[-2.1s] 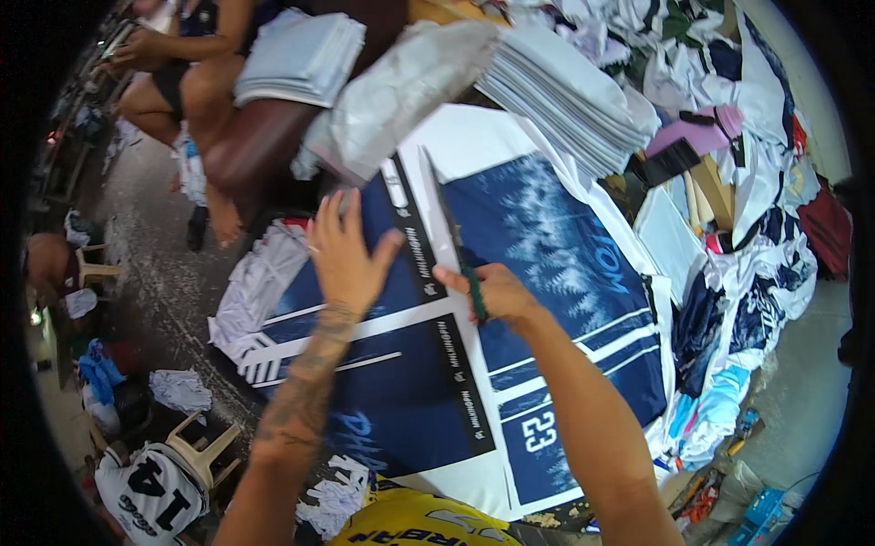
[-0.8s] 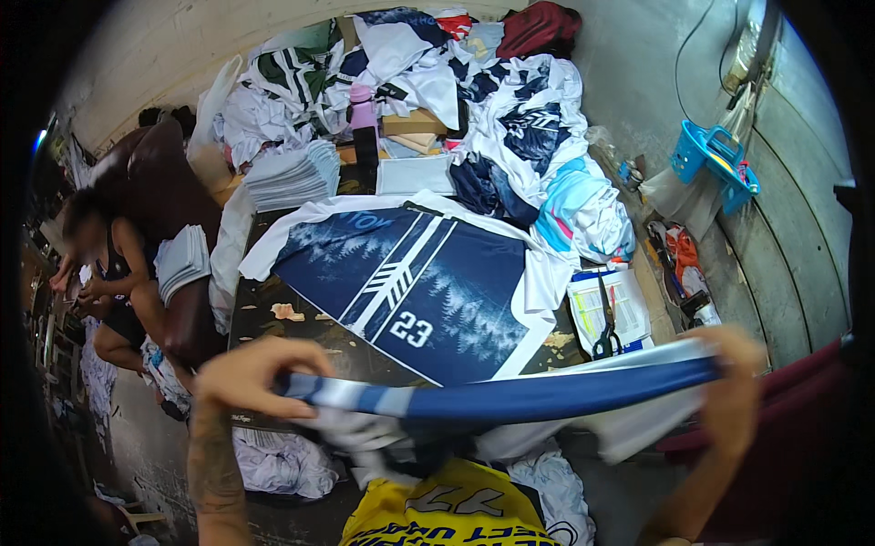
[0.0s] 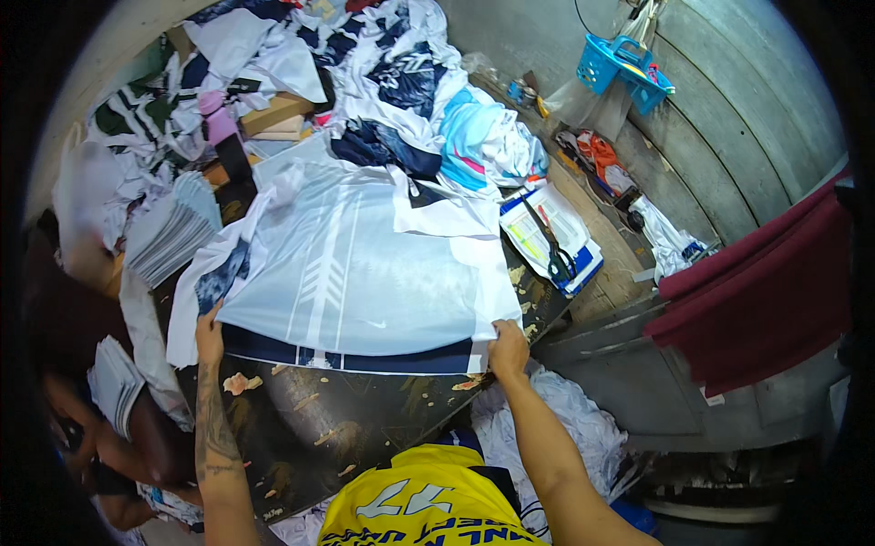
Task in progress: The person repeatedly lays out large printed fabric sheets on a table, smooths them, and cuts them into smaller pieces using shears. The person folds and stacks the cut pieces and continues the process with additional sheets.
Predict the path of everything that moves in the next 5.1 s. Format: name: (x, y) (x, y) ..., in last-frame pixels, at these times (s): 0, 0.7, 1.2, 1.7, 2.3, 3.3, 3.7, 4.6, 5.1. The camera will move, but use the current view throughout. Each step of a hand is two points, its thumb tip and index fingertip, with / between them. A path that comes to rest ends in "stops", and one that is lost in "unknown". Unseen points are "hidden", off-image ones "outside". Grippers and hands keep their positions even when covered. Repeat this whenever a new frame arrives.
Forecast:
navy printed fabric sheet with number 23: (376, 360) (382, 371) (450, 173) (404, 319) (396, 430) hidden hidden hidden hidden
navy printed fabric sheet with chevron stripe: (355, 273) (362, 303) hidden hidden hidden (310, 320) (340, 347) (349, 350) (349, 350)
left hand: (213, 320)/(218, 297) (238, 395)/(231, 381) (212, 372)/(202, 354) unknown
right hand: (497, 340)/(494, 326) (591, 236)/(614, 194) unknown

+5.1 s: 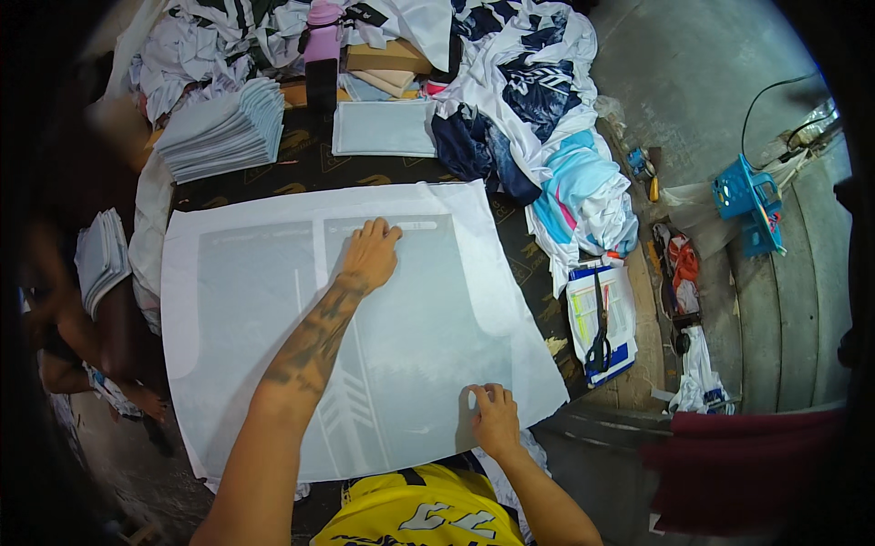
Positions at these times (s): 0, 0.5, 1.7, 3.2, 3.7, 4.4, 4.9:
green-handled fabric shears: (600, 333) (601, 327) (505, 450) (557, 361) (549, 347) (516, 371) (485, 330)
left hand: (390, 253)/(394, 233) (431, 224)/(432, 212) (476, 443)/(483, 434) (492, 397)/(497, 376) (493, 401)/(495, 374) (472, 425)/(479, 412) (468, 435)/(469, 427)
right hand: (479, 413)/(473, 389) (577, 376)/(591, 353) (477, 491)/(481, 482) (577, 387)/(577, 379) (572, 377)/(584, 361) (515, 419)/(529, 425) (467, 378)/(480, 400)

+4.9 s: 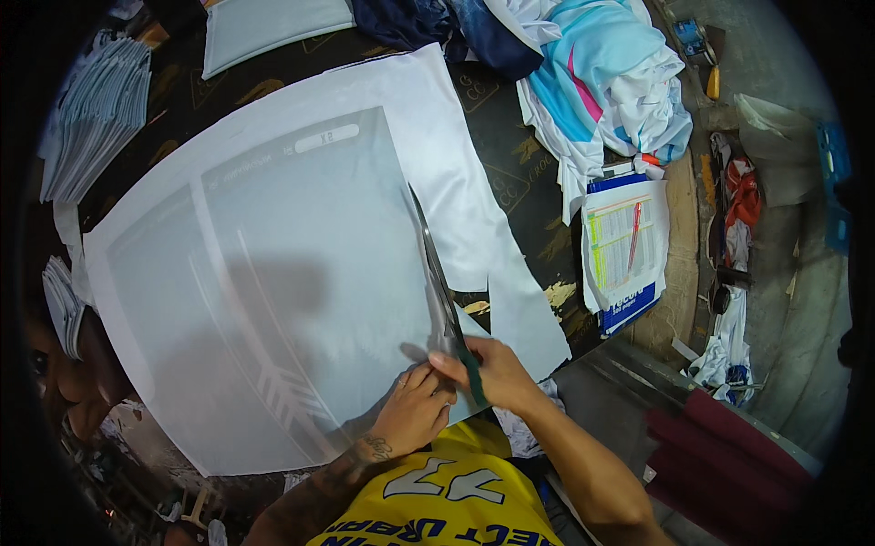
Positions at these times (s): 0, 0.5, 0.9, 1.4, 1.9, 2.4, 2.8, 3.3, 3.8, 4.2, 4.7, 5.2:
green-handled fabric shears: (450, 303) (426, 227) (441, 191) (448, 97) (421, 106) (369, 117) (316, 129) (255, 152) (197, 183) (169, 195) (208, 167) (571, 407)
navy printed fabric sheet with chevron stripe: (301, 273) (301, 273) (301, 273) (301, 273) (301, 273) (301, 273) (301, 273) (285, 283) (295, 283) (303, 276) (306, 263) (319, 234)
left hand: (446, 412)/(447, 401) (448, 410)/(449, 405) (430, 309)/(425, 279) (399, 205)/(390, 167) (400, 202)/(391, 164) (410, 201)/(397, 160) (417, 197)/(394, 163) (151, 267)/(135, 256) (321, 345)/(316, 322) (358, 358)/(363, 338) (461, 346)/(453, 271) (286, 394)/(240, 428)
right hand: (433, 360)/(457, 375) (405, 279)/(442, 308) (434, 232)/(459, 262) (501, 120)/(509, 101) (479, 129)/(496, 102) (417, 140)/(450, 106) (341, 158)/(391, 116) (272, 181)/(320, 132) (208, 217)/(246, 158) (185, 226)/(202, 169) (247, 232)/(289, 185) (556, 425)/(562, 403)

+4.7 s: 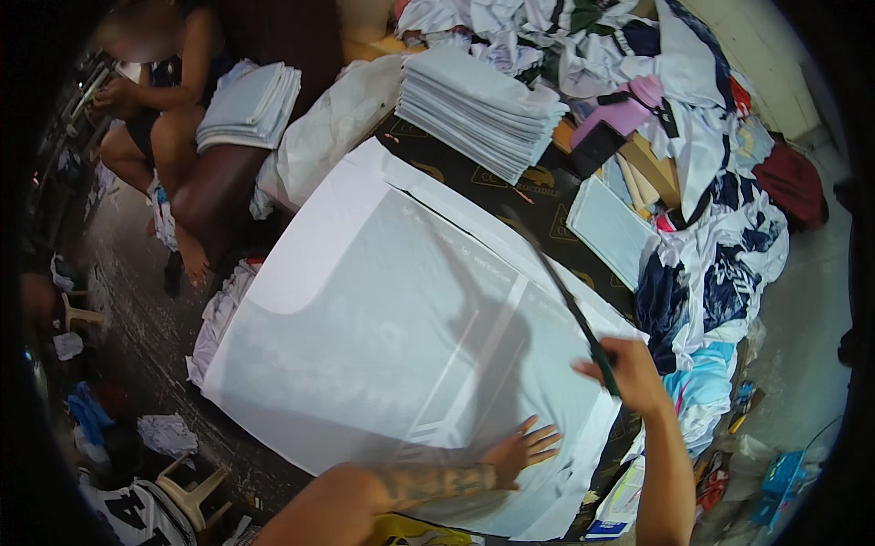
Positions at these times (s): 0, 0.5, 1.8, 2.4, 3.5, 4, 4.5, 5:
green-handled fabric shears: (574, 308) outside (385, 486) (319, 471) (361, 448) (409, 442) (426, 402) (431, 346)
navy printed fabric sheet with chevron stripe: (417, 348) (484, 352) (499, 360) (492, 382) stops
white fabric offcut: hidden (367, 331) (352, 372) (360, 308) (369, 305) (358, 299) (354, 298) (349, 293)
left hand: (523, 492)/(557, 449) (387, 433)/(327, 420) (368, 496)/(365, 500) (346, 355)/(349, 336) (333, 361)/(340, 334) (329, 369)/(335, 339) (330, 374)/(337, 343) (328, 380)/(332, 352)
right hand: (573, 367)/(605, 370) outside (368, 504)/(386, 517) (289, 483)/(273, 487) (320, 460)/(317, 476) (381, 471)/(386, 487) (399, 431)/(416, 454) (403, 363)/(416, 396)

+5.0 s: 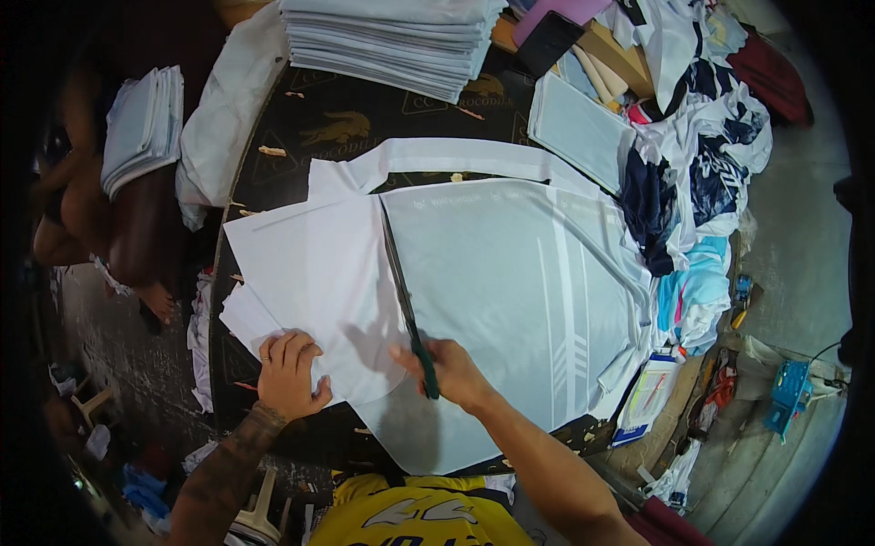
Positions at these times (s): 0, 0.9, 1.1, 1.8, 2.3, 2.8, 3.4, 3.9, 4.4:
green-handled fabric shears: (410, 314) (525, 485) (516, 495) (568, 468) (561, 404) (593, 416) (503, 480) (503, 476) (505, 445)
navy printed fabric sheet with chevron stripe: (485, 314) (485, 314) (485, 314) (466, 313) (426, 325) (467, 337) stops
white fabric offcut: (308, 280) (614, 299) (624, 318) hidden hidden hidden hidden hidden hidden
left hand: (322, 377)/(314, 349) (634, 286)/(635, 262) (661, 280)/(663, 261) (355, 425)/(316, 395) (517, 282)/(522, 247) (559, 276)/(570, 239) (473, 463)/(477, 450) (467, 474)/(480, 460) (468, 479)/(478, 463)
right hand: (387, 346)/(412, 368) (494, 501)/(485, 509) (483, 512)/(476, 519) (546, 477)/(538, 487) (539, 410)/(531, 423) (568, 440)/(565, 447) (495, 507)/(499, 496) (489, 502)/(500, 503) (491, 478)/(496, 482)

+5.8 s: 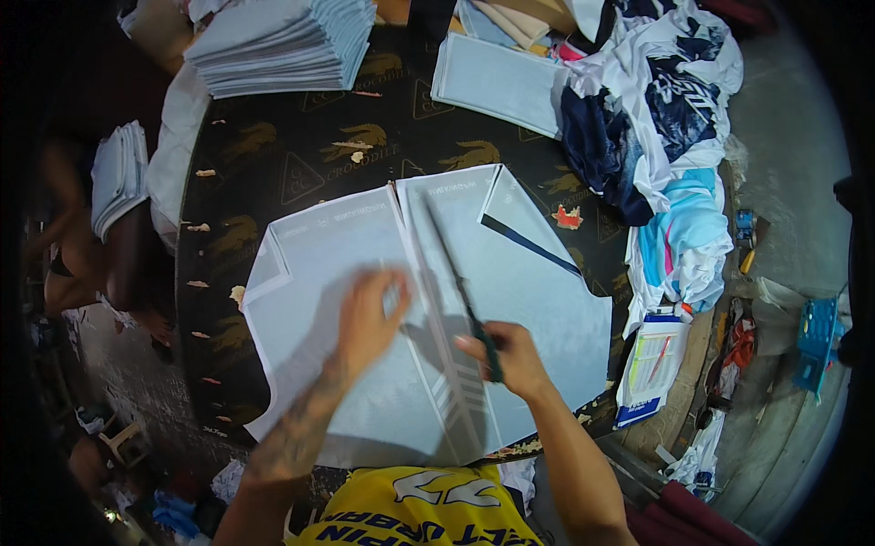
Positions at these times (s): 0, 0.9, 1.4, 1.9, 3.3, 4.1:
green-handled fabric shears: (466, 303) (599, 410) stops
navy printed fabric sheet with number 23: hidden (545, 498) (271, 493) (367, 362) (360, 358) (492, 345)
navy printed fabric sheet with chevron stripe: (424, 321) (424, 321) (424, 321) hidden (365, 345) (481, 322)
right hand: (458, 343)/(477, 357) (519, 445)/(537, 429) (417, 537)/(418, 524) (465, 448)/(481, 434) (457, 398)/(460, 408) (530, 422)/(530, 409)

